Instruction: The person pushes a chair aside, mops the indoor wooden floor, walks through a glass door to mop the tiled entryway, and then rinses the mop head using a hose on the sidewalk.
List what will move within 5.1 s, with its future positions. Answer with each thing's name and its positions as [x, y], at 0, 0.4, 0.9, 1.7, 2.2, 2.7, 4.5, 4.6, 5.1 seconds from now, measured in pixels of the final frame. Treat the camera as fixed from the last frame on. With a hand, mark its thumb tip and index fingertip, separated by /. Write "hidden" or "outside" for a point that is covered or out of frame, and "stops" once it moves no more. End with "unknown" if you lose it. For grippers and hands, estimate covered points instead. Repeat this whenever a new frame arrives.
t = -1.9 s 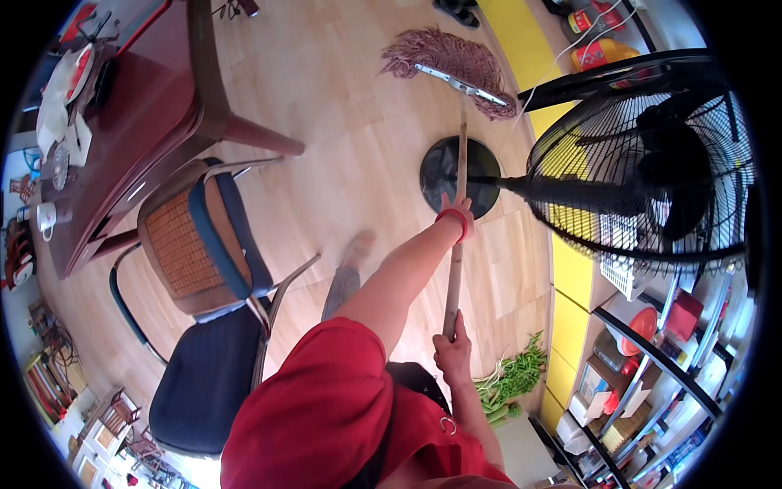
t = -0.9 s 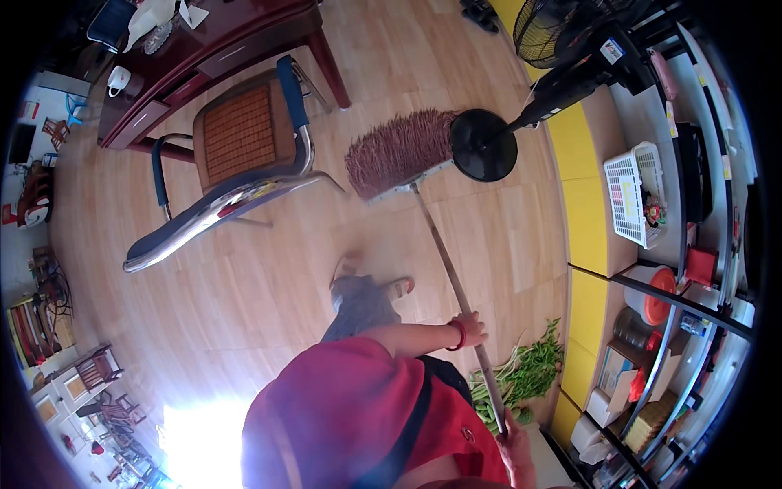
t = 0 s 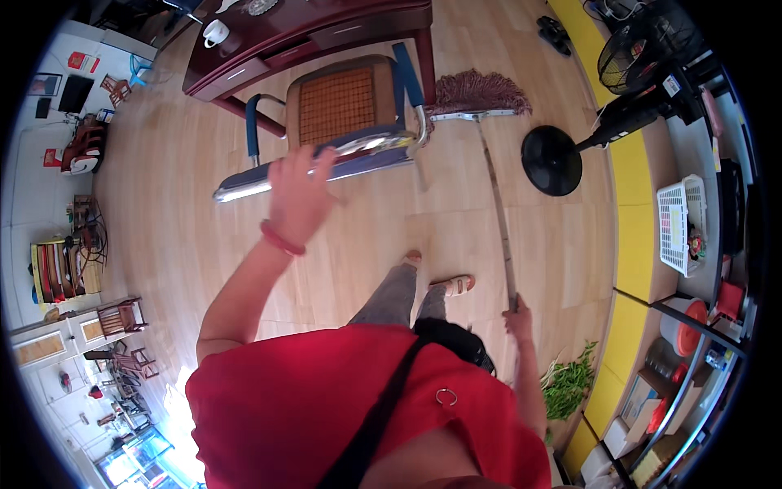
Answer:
wooden-handled string mop: [477, 115] [459, 126] [471, 154] [455, 226] [469, 222] [433, 186] [514, 273] [519, 277] [510, 285]
blue armchair with woven seat pad: [336, 137] [330, 146] [317, 273] [302, 401] stops
left hand: [329, 188]/[330, 155] [268, 184]/[263, 178] [250, 362]/[240, 353] [272, 393]/[267, 388] [551, 345]/[559, 340] [549, 294]/[548, 292] [547, 395]/[553, 385] [541, 388]/[547, 376] [339, 370]/[332, 366]
right hand: [506, 315]/[516, 293] [518, 308]/[524, 288] [531, 310]/[533, 296] [520, 410]/[530, 390] [574, 420]/[580, 412] [622, 360]/[624, 359] [568, 470]/[576, 463] [568, 472]/[575, 466] [589, 461]/[593, 461]

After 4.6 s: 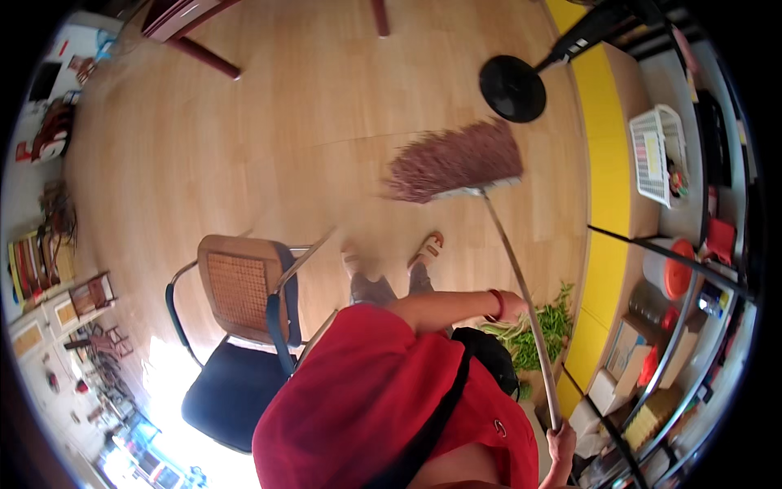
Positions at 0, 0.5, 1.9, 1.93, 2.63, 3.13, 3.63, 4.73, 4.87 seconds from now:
wooden-handled string mop: [479, 187] [470, 200] [479, 177] [480, 177] [493, 161] [489, 209] [491, 210] [577, 295] [572, 304]
blue armchair with woven seat pad: [242, 339] [240, 339] [199, 169] [199, 159] [248, 55] [265, 44] stops
left hand: [513, 320]/[520, 308] [279, 296]/[273, 294] [241, 116]/[241, 121] [245, 107]/[245, 112] [280, 13]/[277, 19] [341, 90]/[344, 85] [360, 284]/[356, 277] [474, 278]/[482, 270] [476, 275]/[487, 266]
right hand: [553, 431]/[561, 423] [578, 417]/[582, 417] [589, 420]/[591, 423] [585, 420]/[587, 424] [577, 425]/[577, 425] [347, 429]/[351, 430] [261, 330]/[260, 333] [431, 294]/[423, 297] [436, 291]/[428, 294]

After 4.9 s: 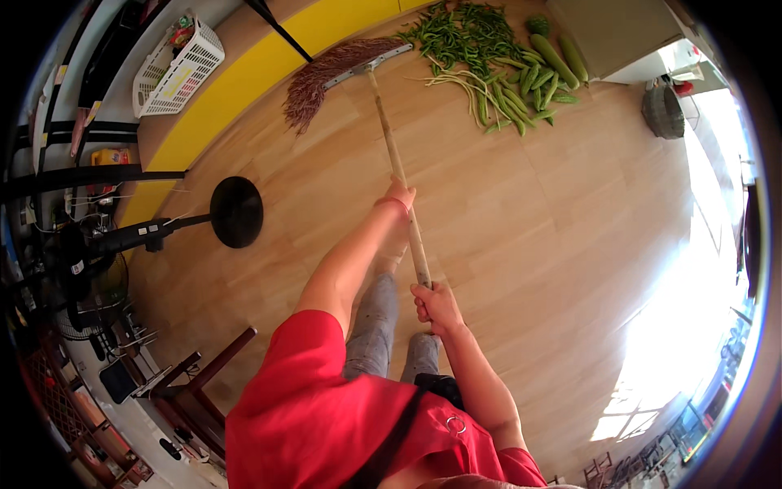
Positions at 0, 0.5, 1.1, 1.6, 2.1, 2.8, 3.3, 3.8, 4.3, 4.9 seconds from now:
wooden-handled string mop: [369, 66] [425, 166] [486, 290] [339, 216] [325, 232] [459, 372] [363, 366] [432, 407] [527, 423] [456, 439]
left hand: [411, 196]/[398, 183] [446, 280]/[429, 271] [511, 440]/[500, 430] [421, 337]/[422, 330] [373, 316]/[371, 309] [512, 474]/[513, 470] [404, 397]/[402, 396] [446, 409]/[444, 405] [546, 479]/[547, 475] [490, 456]/[489, 455]
right hand: [415, 292]/[421, 299] [474, 403]/[476, 408] outside [468, 432]/[477, 433] [403, 394]/[410, 390] outside [433, 465]/[438, 462] [483, 477]/[486, 475] outside outside

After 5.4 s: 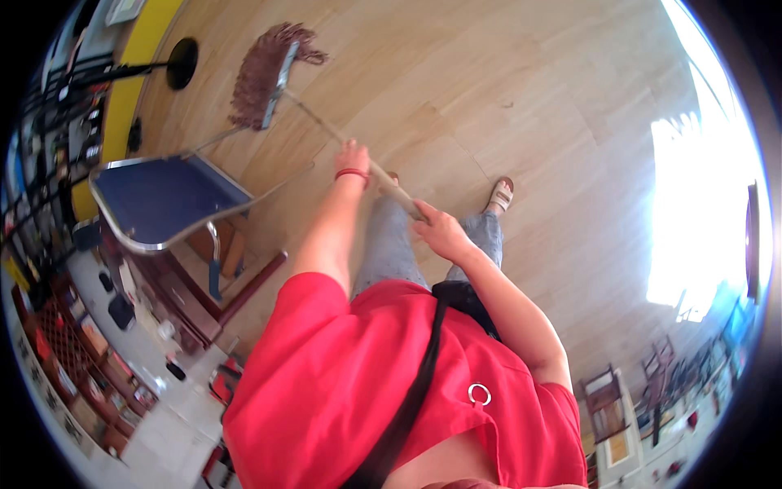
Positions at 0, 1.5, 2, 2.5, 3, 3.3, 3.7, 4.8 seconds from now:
wooden-handled string mop: [281, 87] [323, 306] [453, 235] [663, 140] [544, 31] outside outside hidden
left hand: [363, 157]/[361, 155] [393, 290]/[390, 289] [541, 215]/[540, 216] [661, 103]/[653, 111] [633, 180]/[633, 186] [646, 147]/[644, 155] [599, 57]/[599, 67] outside
right hand: [418, 225]/[421, 209] [457, 344]/[455, 335] [653, 281]/[647, 266] unknown

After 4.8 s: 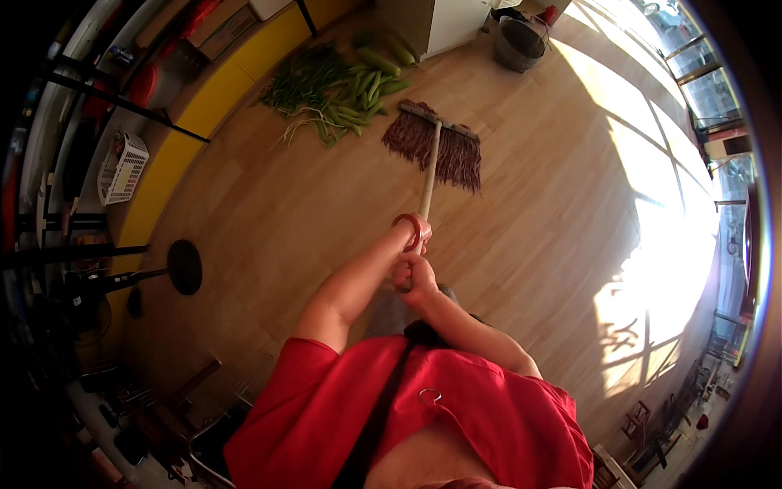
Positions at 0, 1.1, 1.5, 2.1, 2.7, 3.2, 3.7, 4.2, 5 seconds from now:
wooden-handled string mop: [439, 122] [502, 34] [501, 70] [544, 70] [545, 84] [592, 68] [553, 92] [597, 71] [539, 109]
left hand: [426, 236]/[427, 240] [488, 120]/[485, 123] [486, 182]/[479, 185] [495, 136]/[490, 139] [503, 165]/[497, 165] [552, 103]/[547, 105] [515, 137]/[510, 137] [543, 102]/[542, 102] [479, 150]/[473, 151]
right hand: [402, 255]/[412, 261] [475, 116]/[479, 120] [474, 185]/[477, 190] [480, 122]/[480, 127] [514, 145]/[516, 151] [541, 76]/[539, 78] [536, 82]/[530, 90] [543, 75]/[543, 76] [443, 120]/[433, 133]

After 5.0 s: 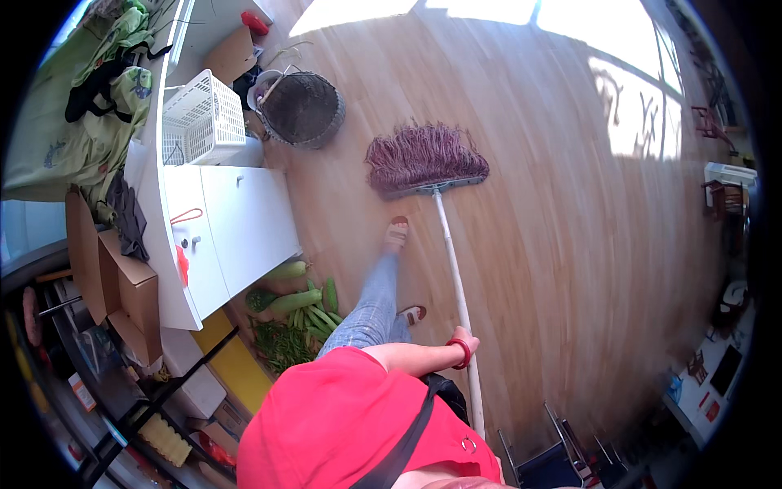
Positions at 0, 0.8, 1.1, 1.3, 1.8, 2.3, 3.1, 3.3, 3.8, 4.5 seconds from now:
wooden-handled string mop: [436, 187] [360, 31] outside outside outside outside [560, 61] [584, 40] outside outside
left hand: [473, 340]/[468, 338] [450, 170]/[445, 180] [424, 118]/[425, 133] [414, 100]/[412, 113] [392, 31]/[399, 45] [419, 6]/[418, 12] [516, 164]/[509, 169] [544, 129]/[535, 133] [473, 35]/[464, 37] [515, 19]/[506, 22]
right hand: [473, 455]/[476, 455] [435, 209]/[442, 215] [448, 134]/[455, 142] [438, 91]/[444, 98] [392, 5]/[393, 11] outside/[437, 1] [536, 207]/[533, 214] [561, 138]/[560, 143] [584, 41]/[584, 41] [618, 32]/[618, 34]

